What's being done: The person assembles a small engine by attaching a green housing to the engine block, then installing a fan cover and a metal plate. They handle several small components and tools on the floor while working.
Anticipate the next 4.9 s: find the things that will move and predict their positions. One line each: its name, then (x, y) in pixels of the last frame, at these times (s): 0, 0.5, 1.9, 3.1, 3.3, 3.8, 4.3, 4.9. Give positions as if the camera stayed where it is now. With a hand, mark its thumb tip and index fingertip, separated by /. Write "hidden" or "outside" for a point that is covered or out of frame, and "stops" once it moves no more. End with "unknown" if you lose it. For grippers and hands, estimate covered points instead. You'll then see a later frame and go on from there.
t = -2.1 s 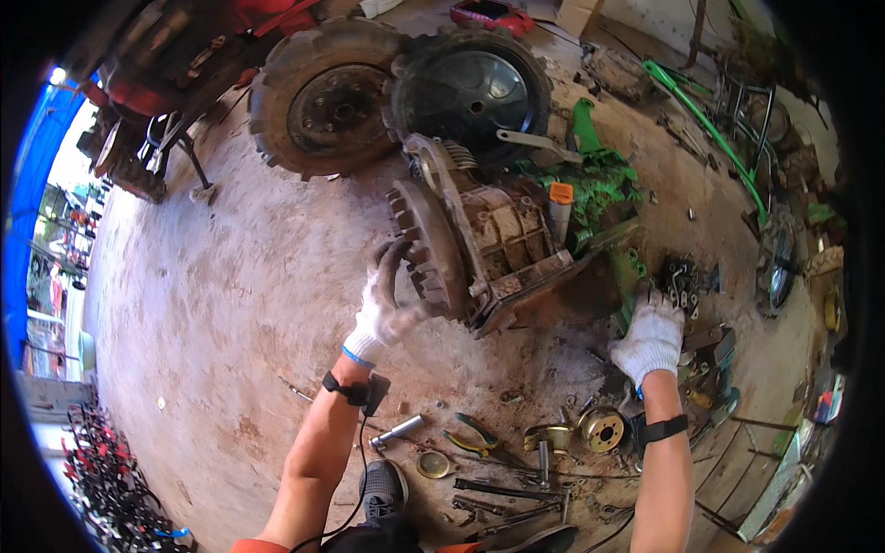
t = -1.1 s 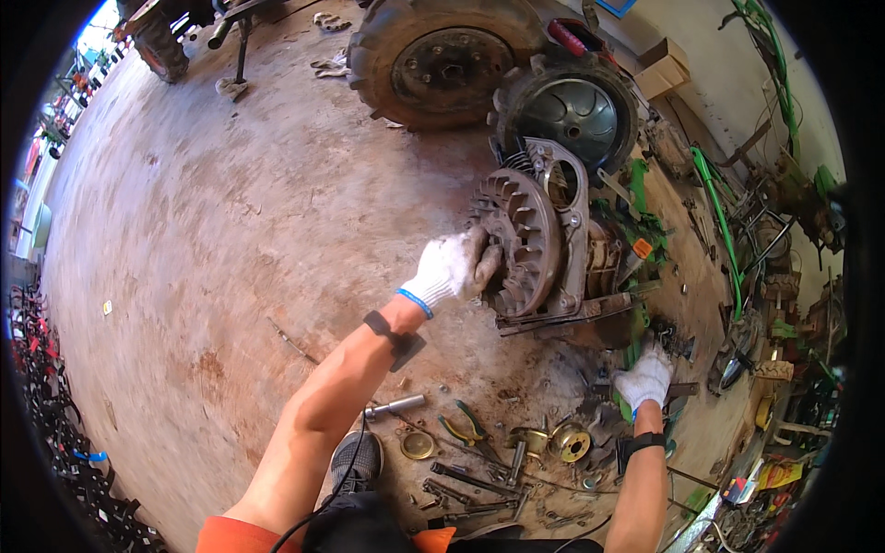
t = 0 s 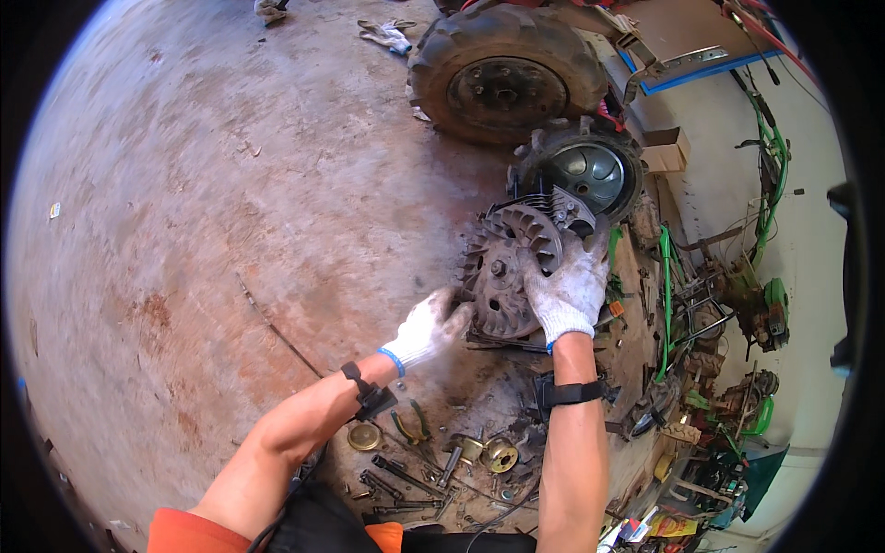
left hand: (468, 306)/(464, 294) (473, 295)/(468, 290) (467, 299)/(464, 292) (492, 291)/(485, 270) (501, 295)/(487, 269) (498, 298)/(497, 274) stops
right hand: (525, 255)/(564, 225) (533, 266)/(555, 229) (536, 267)/(551, 238) (537, 272)/(551, 239) (536, 277)/(552, 238) (539, 286)/(554, 242) stops

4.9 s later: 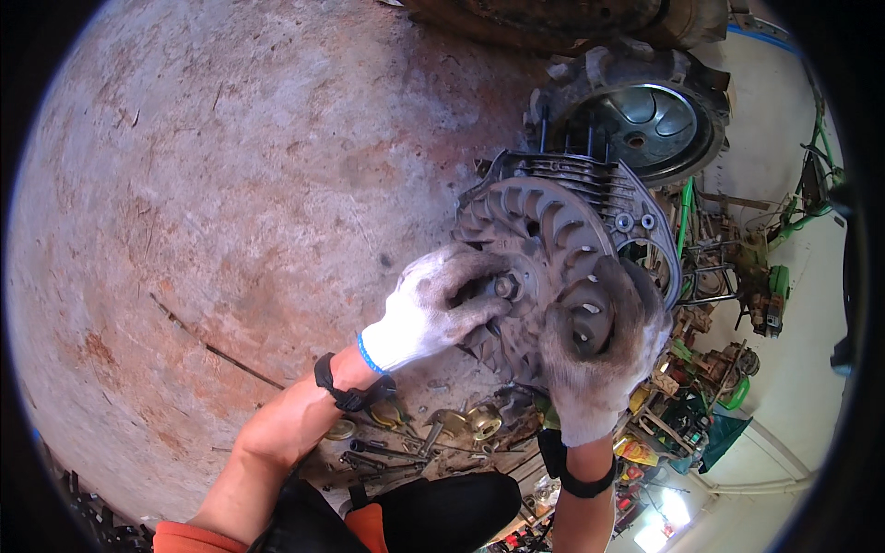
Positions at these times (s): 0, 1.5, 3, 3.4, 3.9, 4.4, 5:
left hand: (496, 306)/(498, 263) (500, 289)/(500, 248) (497, 294)/(504, 254) (493, 293)/(492, 241) (498, 294)/(497, 240) (499, 299)/(501, 242) (504, 297)/(503, 253)
right hand: (568, 308)/(607, 261) (557, 294)/(594, 255) (563, 297)/(594, 257) (562, 297)/(599, 254) (553, 298)/(613, 250) (535, 306)/(608, 248) (555, 300)/(601, 250)

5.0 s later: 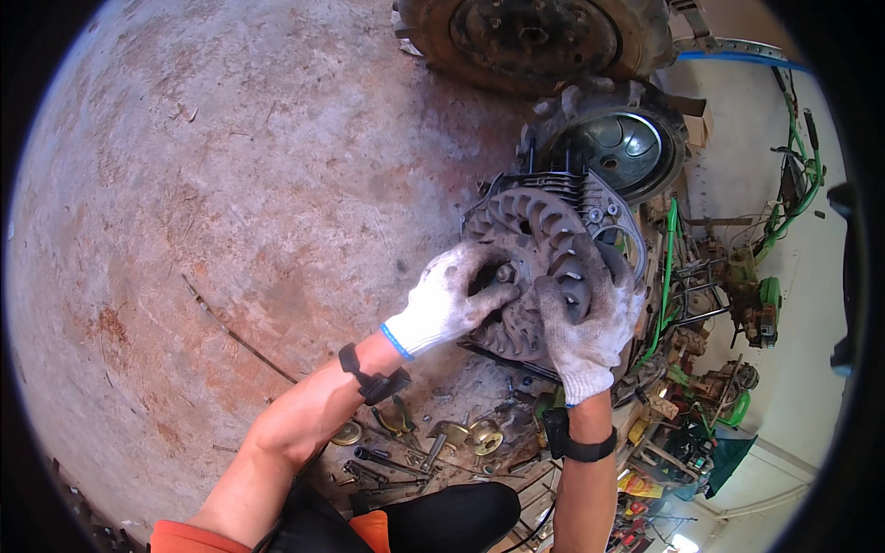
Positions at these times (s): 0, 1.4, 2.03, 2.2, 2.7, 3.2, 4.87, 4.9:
left hand: (504, 293)/(502, 256) (498, 287)/(500, 258) (499, 288)/(502, 258) (498, 288)/(500, 260) (507, 284)/(493, 266) (495, 295)/(482, 279) (451, 304)/(446, 288) (451, 302)/(446, 286)
right hand: (546, 287)/(579, 239) (560, 286)/(579, 240) (559, 285)/(578, 240) (557, 285)/(578, 240) (559, 285)/(579, 240) (561, 283)/(580, 238) (573, 283)/(588, 287) (572, 283)/(588, 286)

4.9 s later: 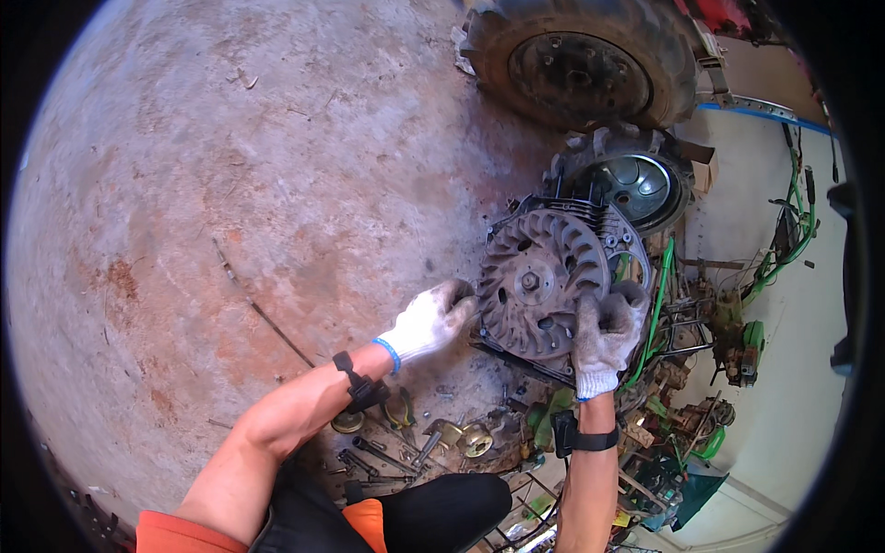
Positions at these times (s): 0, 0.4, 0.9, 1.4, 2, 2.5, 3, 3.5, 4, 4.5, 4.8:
left hand: (470, 304)/(465, 290) (503, 220)/(496, 220) (572, 224)/(556, 219) (447, 330)/(445, 311) (546, 214)/(533, 205) (563, 267)/(578, 242) (467, 366)/(491, 345) (475, 362)/(491, 343) (475, 355)/(494, 337) (503, 353)/(520, 311) (503, 345)/(514, 304)
right hand: (582, 298)/(595, 302) (602, 295)/(619, 273) (614, 303)/(623, 272) (618, 292)/(611, 266) (619, 298)/(614, 269) (622, 304)/(616, 272) (622, 299)/(619, 270) (617, 296)/(603, 273) stops

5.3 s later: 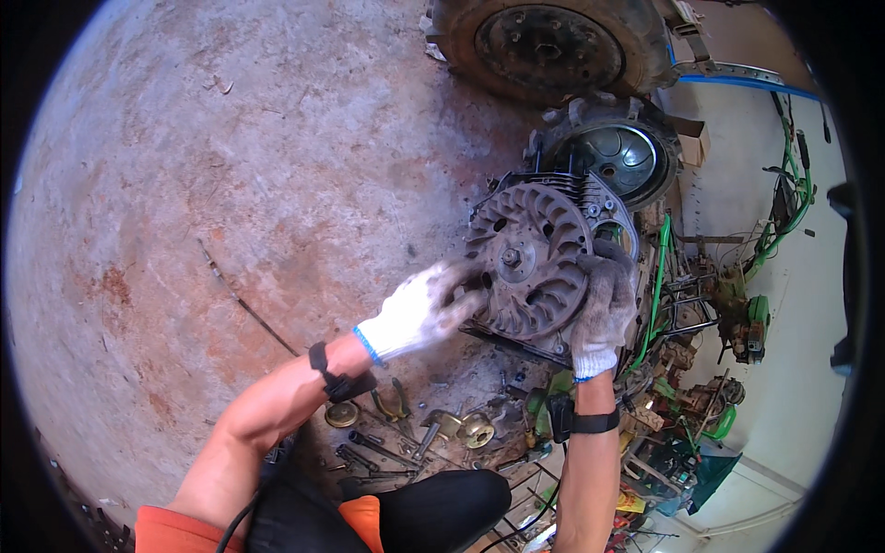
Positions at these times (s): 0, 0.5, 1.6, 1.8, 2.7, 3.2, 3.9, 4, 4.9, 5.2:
brass-colored starter cup with holes: (476, 430) (476, 430) (476, 430) (476, 430) (451, 421) (473, 419) (471, 425) (472, 425) (460, 416) (458, 413)
left hand: (471, 301)/(476, 267) (354, 378)/(356, 362) (350, 374)/(375, 365) (346, 360)/(380, 348) (357, 436)/(368, 421) (347, 439)/(364, 423) (342, 432)/(342, 424) (348, 434)/(345, 425) (348, 426)/(354, 414) (407, 443)/(419, 428)
right hand: (595, 268)/(581, 261) (573, 258)/(582, 243) (533, 454)/(534, 442) (527, 486)/(524, 474) (456, 420)/(459, 408) (484, 417)/(485, 403) (493, 426)/(495, 414) (493, 438)/(492, 429) (450, 436)/(462, 429) (444, 433)/(458, 424)

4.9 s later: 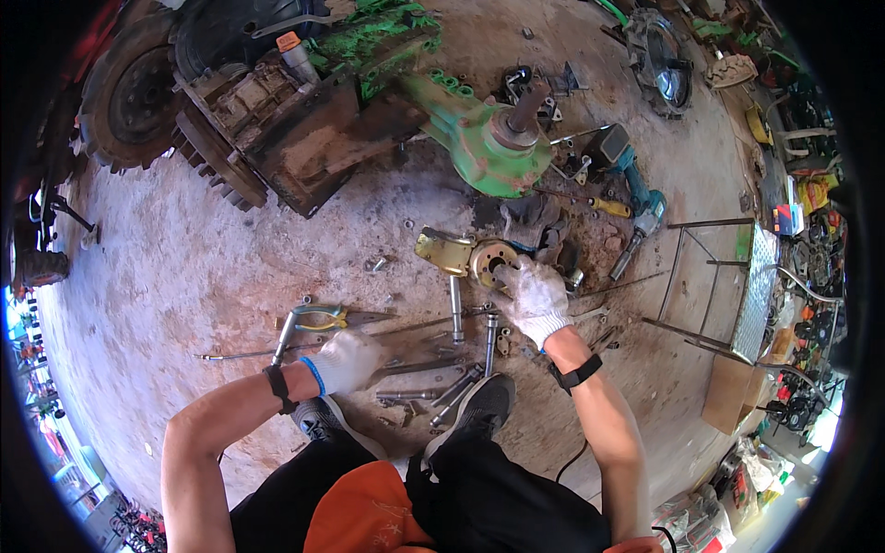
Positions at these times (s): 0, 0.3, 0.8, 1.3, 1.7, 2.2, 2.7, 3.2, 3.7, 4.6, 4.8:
brass-colored starter cup with holes: (494, 265) (493, 265) (530, 286) (511, 296) hidden hidden hidden hidden hidden (509, 295) (509, 295)
brass-colored bent metal plate: (444, 252) (444, 252) (447, 247) (453, 228) (488, 254) (487, 260) (498, 261) (500, 261) (485, 257) (390, 226) (392, 227)
left hand: (374, 373)/(379, 358) (432, 345)/(441, 319) (434, 283)/(440, 269) (434, 263)/(443, 250) (463, 269)/(468, 264) (458, 275)/(461, 263) (461, 283)/(478, 275) (468, 299)/(484, 278) (458, 286)/(465, 261) (371, 229)/(368, 214) (370, 229)/(366, 218)
right hand: (493, 297)/(502, 277) (487, 299)/(499, 275) (521, 314)/(536, 295) (499, 319)/(514, 301) (485, 291)/(498, 261) (489, 300)/(496, 277) (521, 291)/(517, 287) (527, 293)/(524, 285) (509, 285)/(506, 282) (522, 256)/(534, 221) (536, 254)/(531, 229)

